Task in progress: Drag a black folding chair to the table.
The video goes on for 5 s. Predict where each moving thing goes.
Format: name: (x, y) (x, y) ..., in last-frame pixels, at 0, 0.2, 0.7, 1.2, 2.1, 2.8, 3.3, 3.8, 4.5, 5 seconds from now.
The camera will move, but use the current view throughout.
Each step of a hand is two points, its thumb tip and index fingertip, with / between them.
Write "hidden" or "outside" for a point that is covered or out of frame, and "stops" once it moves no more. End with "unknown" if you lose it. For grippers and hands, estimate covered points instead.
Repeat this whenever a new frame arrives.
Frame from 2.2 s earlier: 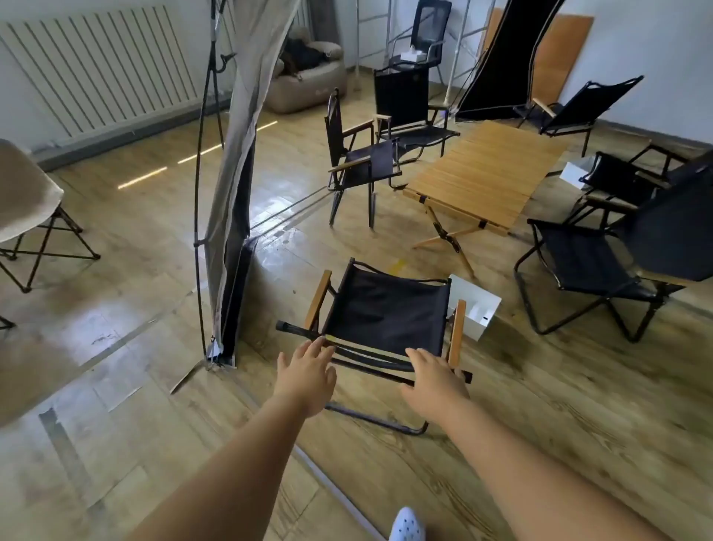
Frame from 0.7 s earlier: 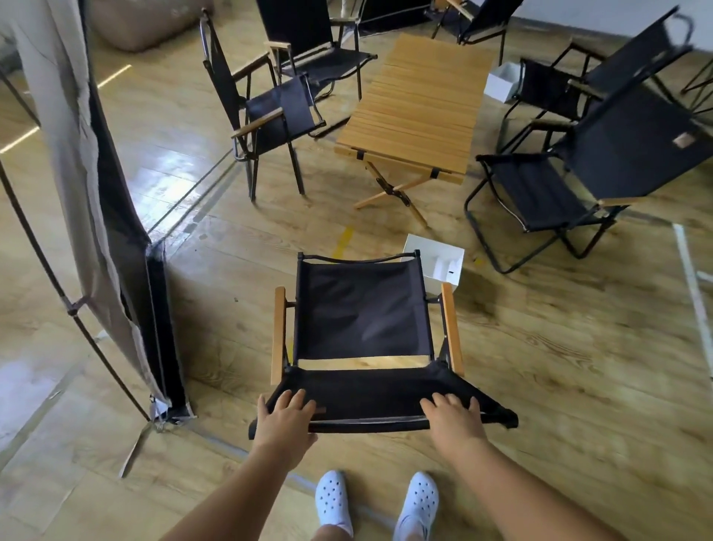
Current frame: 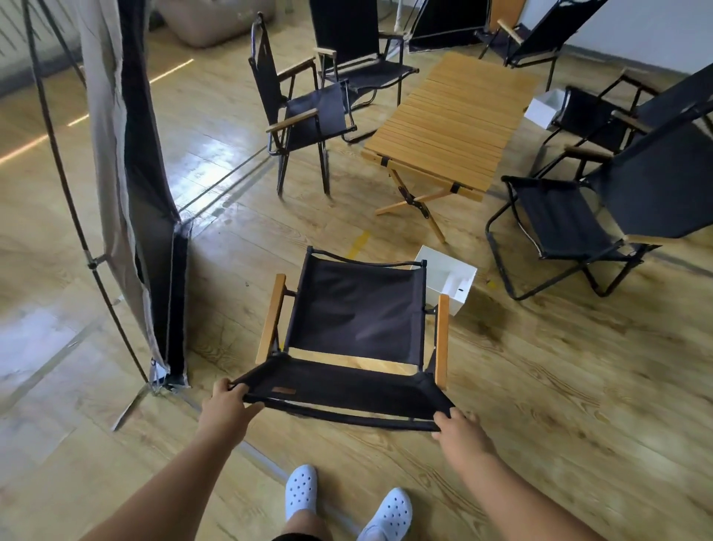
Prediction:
black folding chair with wooden armrests: (356, 332) (357, 330) (353, 311) (345, 287) (346, 303) (345, 307) (348, 302) (349, 295) (372, 260) (385, 245)
left hand: (264, 402)/(248, 389) (264, 397)/(251, 391) (258, 354)/(249, 344) (261, 303)/(256, 301) (245, 316)/(244, 317) (234, 318)/(236, 317) (236, 294)/(237, 304) (239, 292)/(241, 295) (272, 230)/(274, 231) (295, 205)/(295, 207)
right hand: (437, 427)/(438, 415) (439, 427)/(435, 418) (424, 390)/(424, 385) (427, 357)/(417, 350) (418, 392)/(417, 375) (430, 381)/(432, 385) (429, 358)/(422, 359) (426, 352)/(420, 351) (428, 305)/(424, 309) (441, 271)/(438, 271)

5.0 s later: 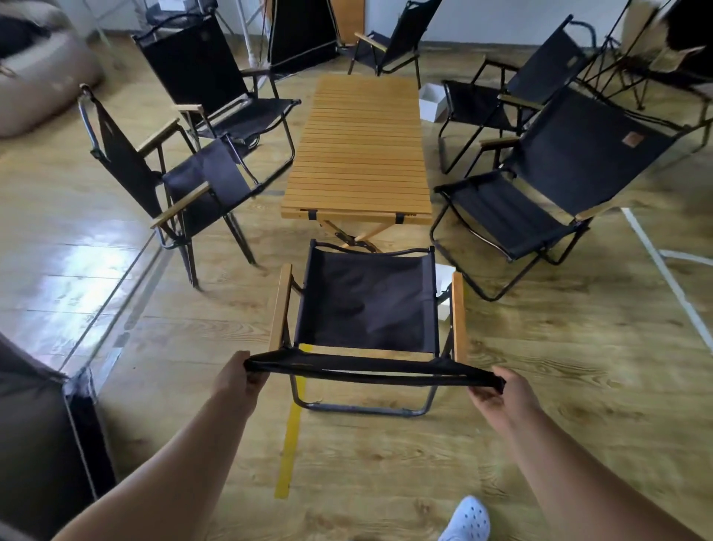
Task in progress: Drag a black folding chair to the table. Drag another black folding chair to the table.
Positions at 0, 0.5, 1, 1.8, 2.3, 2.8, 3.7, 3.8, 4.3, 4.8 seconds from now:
black folding chair with wooden armrests: (368, 326) (367, 316) (361, 316) (394, 258) stops
left hand: (251, 354)/(253, 359) (251, 346)/(254, 352) (242, 349)/(248, 358) (433, 341)/(436, 387) outside/(683, 432) outside outside outside outside outside
right hand: (486, 370)/(482, 372) (480, 355)/(477, 354) (473, 348)/(469, 358) outside/(696, 402) outside outside outside outside outside outside

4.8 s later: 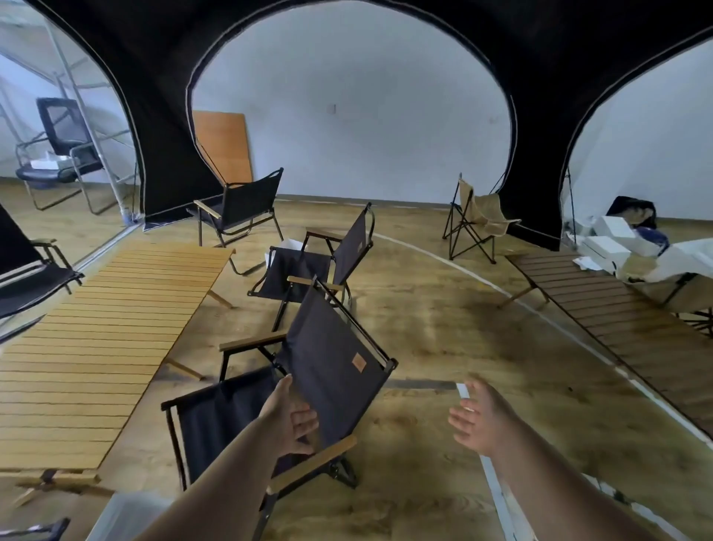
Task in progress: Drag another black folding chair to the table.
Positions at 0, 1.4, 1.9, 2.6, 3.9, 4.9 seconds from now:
black folding chair with wooden armrests: (278, 407) (278, 407) (278, 407) (278, 407) (282, 405) (262, 371)
left hand: (295, 375)/(314, 410) (321, 291)/(336, 308) (298, 296)/(311, 311) (363, 327)/(368, 333) (377, 359)/(374, 351) (314, 364)/(314, 353)
right hand: (462, 382)/(452, 401) (383, 251)/(382, 267) (340, 247)/(340, 260) (323, 272)/(326, 282) (316, 284)/(314, 288) (324, 277)/(325, 281)

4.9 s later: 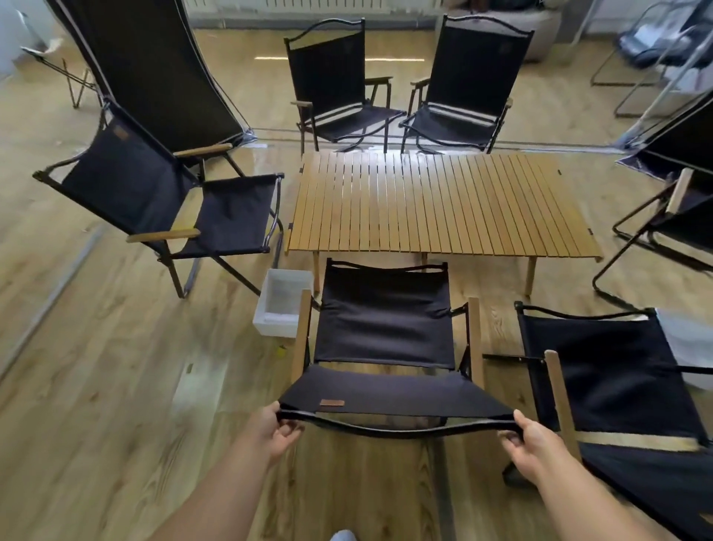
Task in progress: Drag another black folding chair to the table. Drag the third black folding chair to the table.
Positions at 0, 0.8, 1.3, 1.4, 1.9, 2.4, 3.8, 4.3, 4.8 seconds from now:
black folding chair with wooden armrests: (385, 348) (377, 344) (378, 346) (377, 347) (369, 338) stops
black folding chair with wooden armrests: (618, 407) (618, 407) (618, 407) (618, 407) (618, 407) (618, 407) outside outside outside
left hand: (283, 408)/(295, 406) (274, 401)/(285, 404) (273, 406)/(285, 413) (276, 408)/(286, 415) (361, 441)/(366, 451) outside outside/(710, 526) outside outside
right hand: (509, 415)/(507, 418) (502, 408)/(499, 410) (512, 414)/(509, 413) (519, 419)/(519, 419) (627, 492)/(618, 489) outside outside outside outside

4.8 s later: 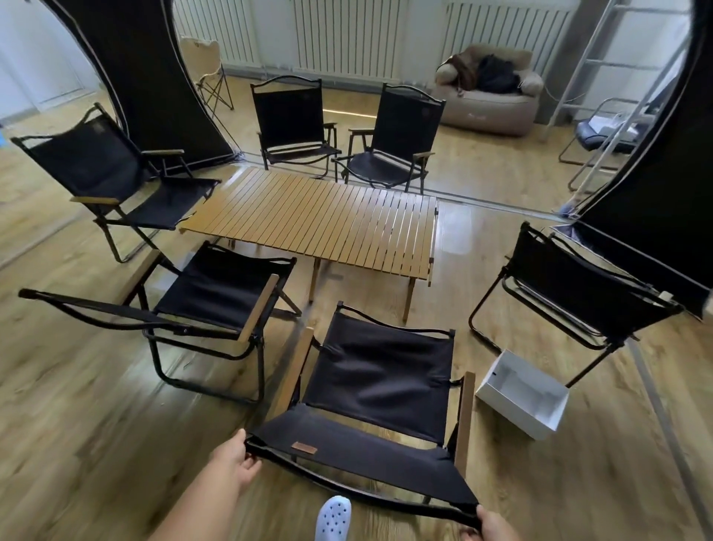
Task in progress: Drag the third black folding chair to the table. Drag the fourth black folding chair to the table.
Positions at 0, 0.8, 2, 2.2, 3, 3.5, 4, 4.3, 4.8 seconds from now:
black folding chair with wooden armrests: (377, 402) (364, 358) (350, 330) stops
left hand: (246, 429)/(249, 437) (245, 374)/(247, 376) (253, 326)/(253, 332) (248, 328)/(247, 331) (327, 339)/(326, 354) (442, 385)/(444, 402) (511, 363)/(510, 379) (530, 308)/(528, 324) (551, 247)/(549, 260)
right hand: (450, 489)/(464, 509) (446, 410)/(441, 411) (419, 364)/(416, 366) (415, 367)/(411, 370) (499, 386)/(503, 408) (662, 487)/(646, 509) outside/(710, 512) outside/(704, 430) (708, 322)/(687, 343)

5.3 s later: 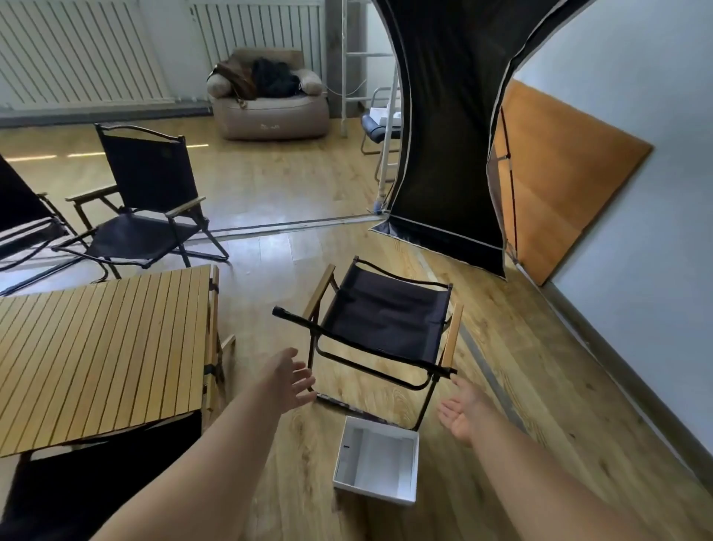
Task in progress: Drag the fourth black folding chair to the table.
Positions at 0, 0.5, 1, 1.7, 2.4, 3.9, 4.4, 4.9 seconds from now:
black folding chair with wooden armrests: (381, 329) (381, 329) (377, 323) (377, 323) (368, 323) (354, 320) (361, 316) (368, 321)
left hand: (299, 354)/(308, 367) (299, 305)/(301, 319) (293, 300)/(299, 313) (284, 309)/(288, 314) (287, 337)/(288, 337) (330, 377)/(327, 379) (383, 366)/(373, 375) (429, 362)/(419, 371)
right hand: (445, 375)/(450, 392) (437, 344)/(442, 362) (434, 348)/(434, 361) (430, 348)/(434, 360) (453, 340)/(450, 349) (461, 287)/(456, 294) (464, 264)/(457, 271) (456, 253)/(451, 261)

